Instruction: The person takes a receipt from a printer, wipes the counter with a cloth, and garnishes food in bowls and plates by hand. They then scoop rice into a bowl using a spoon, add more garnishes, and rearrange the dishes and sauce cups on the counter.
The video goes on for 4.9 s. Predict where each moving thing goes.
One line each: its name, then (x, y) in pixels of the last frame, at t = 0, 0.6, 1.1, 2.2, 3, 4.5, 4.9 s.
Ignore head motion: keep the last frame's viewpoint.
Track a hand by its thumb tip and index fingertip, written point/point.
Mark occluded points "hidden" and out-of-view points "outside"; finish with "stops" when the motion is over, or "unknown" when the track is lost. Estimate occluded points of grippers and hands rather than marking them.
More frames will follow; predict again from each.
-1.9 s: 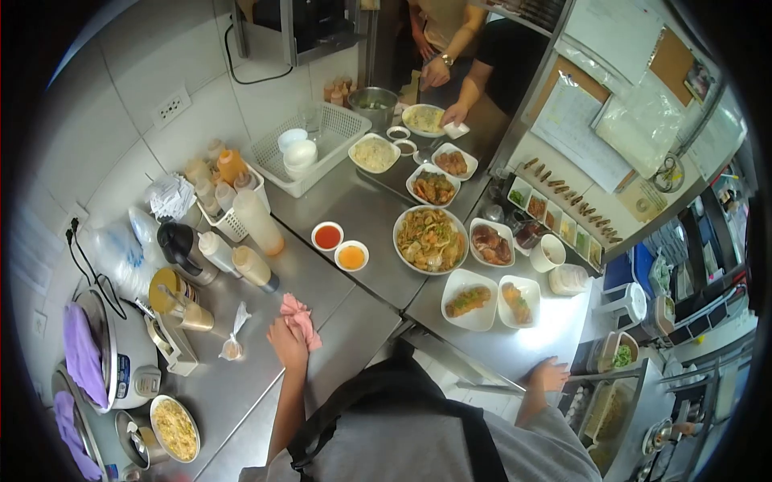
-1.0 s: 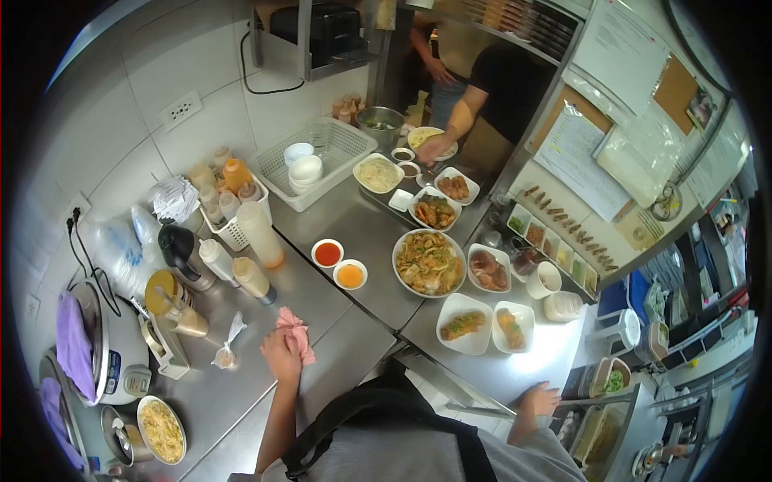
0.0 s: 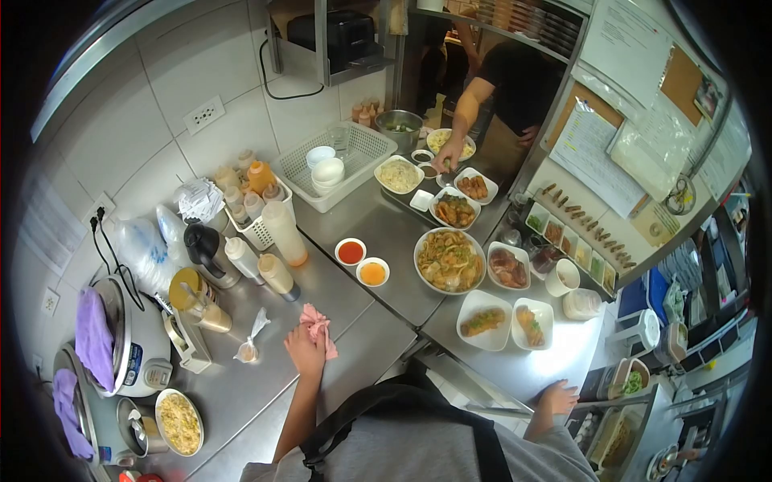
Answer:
pink cloth: (318, 330) (318, 330) (319, 330) (336, 339) (347, 337) (346, 332) (356, 337)
left hand: (322, 330)/(311, 329) (321, 332)/(312, 330) (322, 332)/(311, 331) (315, 326)/(337, 321) (339, 327)/(343, 326) (331, 326)/(334, 323) (361, 344)/(353, 327)
right hand: (566, 382)/(577, 389) (565, 382)/(577, 389) (565, 382)/(577, 389) (483, 317)/(483, 307) (342, 351)/(346, 338) (365, 347)/(369, 343) (373, 335)/(370, 334)

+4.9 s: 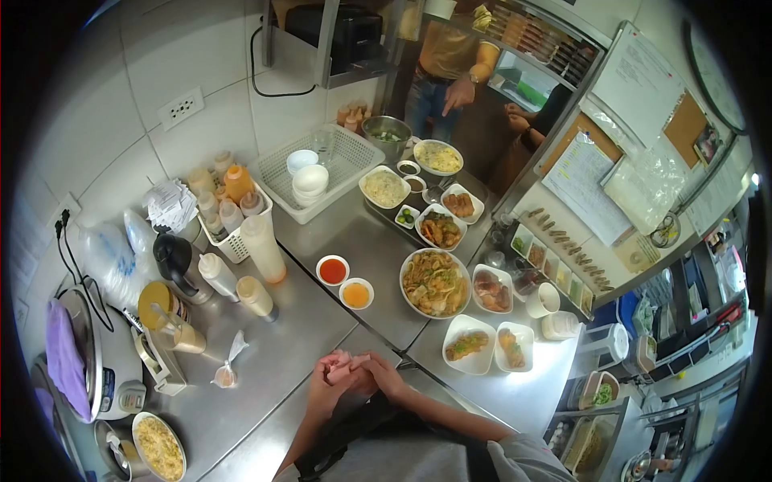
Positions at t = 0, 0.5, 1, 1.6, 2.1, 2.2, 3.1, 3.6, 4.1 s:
pink cloth: (344, 366) (341, 381) (309, 359) outside outside outside outside (423, 451) (306, 355)
left hand: (351, 375)/(341, 357) (336, 377)/(328, 359) (343, 369)/(343, 352) outside outside outside outside outside (422, 442)/(416, 437)
right hand: (361, 364)/(357, 361) (346, 366)/(344, 366) (372, 408)/(367, 408) outside outside outside outside outside outside

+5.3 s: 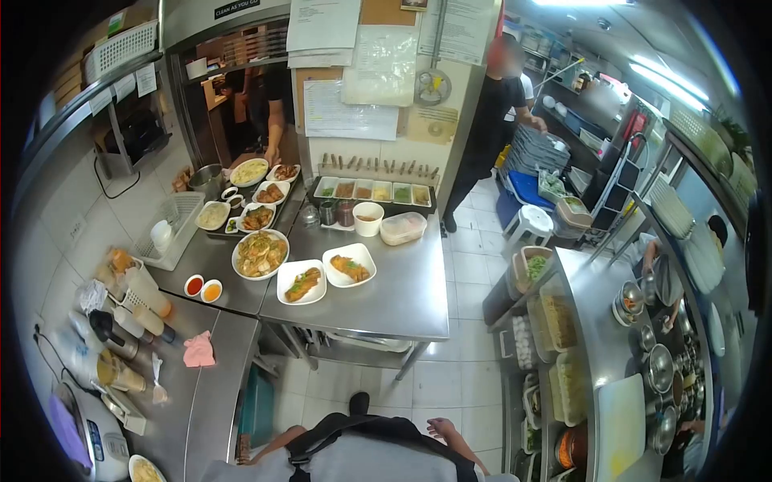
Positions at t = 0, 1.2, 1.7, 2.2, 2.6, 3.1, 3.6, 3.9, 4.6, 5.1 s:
large bowl of stir-fried noodles: (261, 254) (261, 254) (261, 254) (256, 251) (258, 230) (245, 200) stops
white square dish of fried food with green garnish: (302, 282) (302, 282) (302, 282) (302, 282) (302, 282) (302, 282) (302, 282) (302, 282) (302, 282) (280, 266)
wooden clothespin: hidden hidden hidden hidden hidden (345, 163) (338, 153) (299, 221) (291, 244) (279, 242)
left hand: (310, 430)/(305, 433) (252, 478)/(271, 474) (247, 304)/(267, 311) (248, 277)/(251, 278) (248, 246)/(250, 248) (260, 223)/(262, 229) (290, 218)/(292, 212) (290, 226)/(292, 225) (277, 284)/(274, 283) (261, 278)/(262, 268)
right hand: (427, 420)/(425, 423) outside (283, 306)/(279, 302) (270, 246)/(270, 242) (306, 219)/(305, 217) (340, 161)/(344, 155) (335, 148)/(335, 146) (304, 221)/(304, 219) (293, 241)/(294, 235) (388, 269)/(389, 264)

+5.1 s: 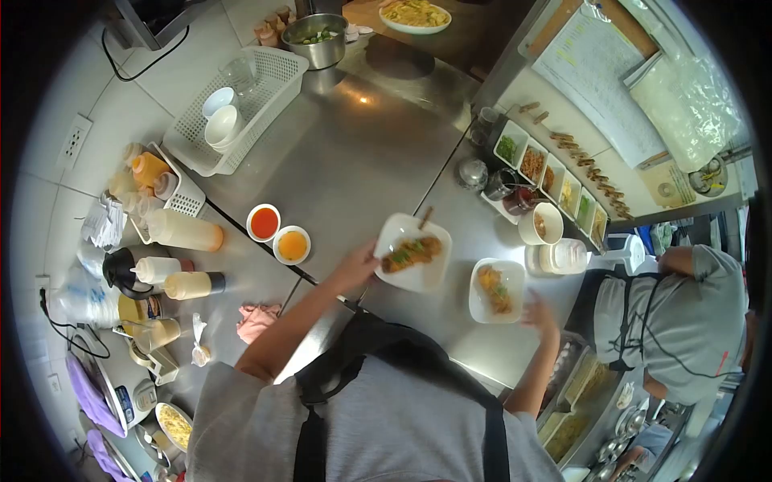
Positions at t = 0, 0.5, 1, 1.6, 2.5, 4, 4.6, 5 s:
white square dish of fried food with green garnish: (413, 253) (373, 127) (359, 92) stops
white square dish of golden fried food: (497, 290) (455, 230) (413, 122) (415, 115) stops
cup of red sauce: (263, 222) (263, 222) (263, 222) (264, 222) (321, 130) (325, 122) stops
cup of orange sauce: (291, 245) (291, 245) (291, 245) (291, 245) (291, 245) (275, 228) (244, 200) (242, 203)
wooden clothespin: (426, 218) (378, 106) (379, 73) stops
left hand: (379, 259)/(382, 234) (345, 136)/(342, 127) (324, 107)/(324, 101) (244, 220)/(248, 222) (313, 122)/(311, 132) (287, 249)/(264, 211) (259, 217)/(231, 185) (370, 256)/(371, 248)
right hand: (527, 305)/(528, 291) (476, 258)/(473, 240) (430, 142)/(430, 134) (431, 240)/(439, 221) (432, 244)/(433, 229) (426, 245)/(422, 242) (425, 243)/(421, 242) (417, 250)/(415, 247)

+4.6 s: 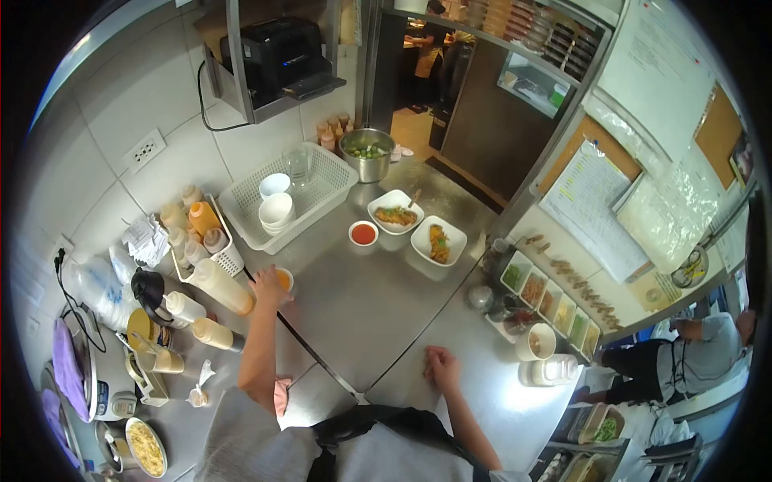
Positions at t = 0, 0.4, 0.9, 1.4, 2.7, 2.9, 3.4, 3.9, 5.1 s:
left hand: (291, 300)/(272, 264) (384, 355)/(386, 349) (307, 373)/(308, 359) (261, 379)/(264, 379) (430, 406)/(423, 411) (430, 407)/(423, 412) (431, 407)/(424, 411) (429, 406)/(423, 411) outside
right hand: (431, 352)/(428, 351) (423, 357)/(422, 355) (390, 375)/(394, 372) (397, 361)/(400, 358) (372, 397)/(371, 393) (373, 397)/(371, 393) (373, 397)/(371, 393) (374, 394)/(371, 390) (377, 388)/(371, 383)

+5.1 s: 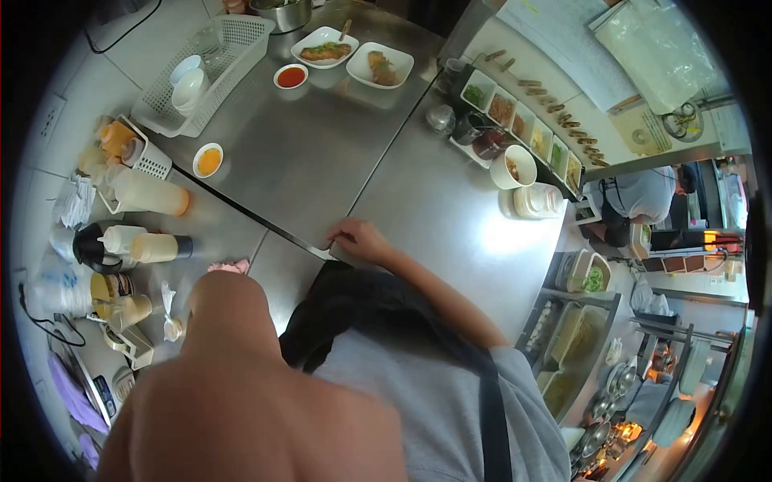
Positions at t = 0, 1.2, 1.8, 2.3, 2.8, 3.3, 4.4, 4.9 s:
small empty white bowl: (188, 88) (188, 88) (192, 100) (181, 346) (165, 377) stops
left hand: (389, 472)/(427, 462) (230, 303)/(232, 302) (227, 332)/(223, 330) (251, 329)/(254, 329) (228, 349)/(228, 345) (193, 344)/(193, 342) outside unknown
right hand: (340, 240)/(332, 236) (230, 167)/(222, 161) (188, 98)/(186, 85) (195, 352)/(185, 350) (185, 380)/(172, 384) (240, 349)/(235, 349) (674, 437)/(694, 424) unknown

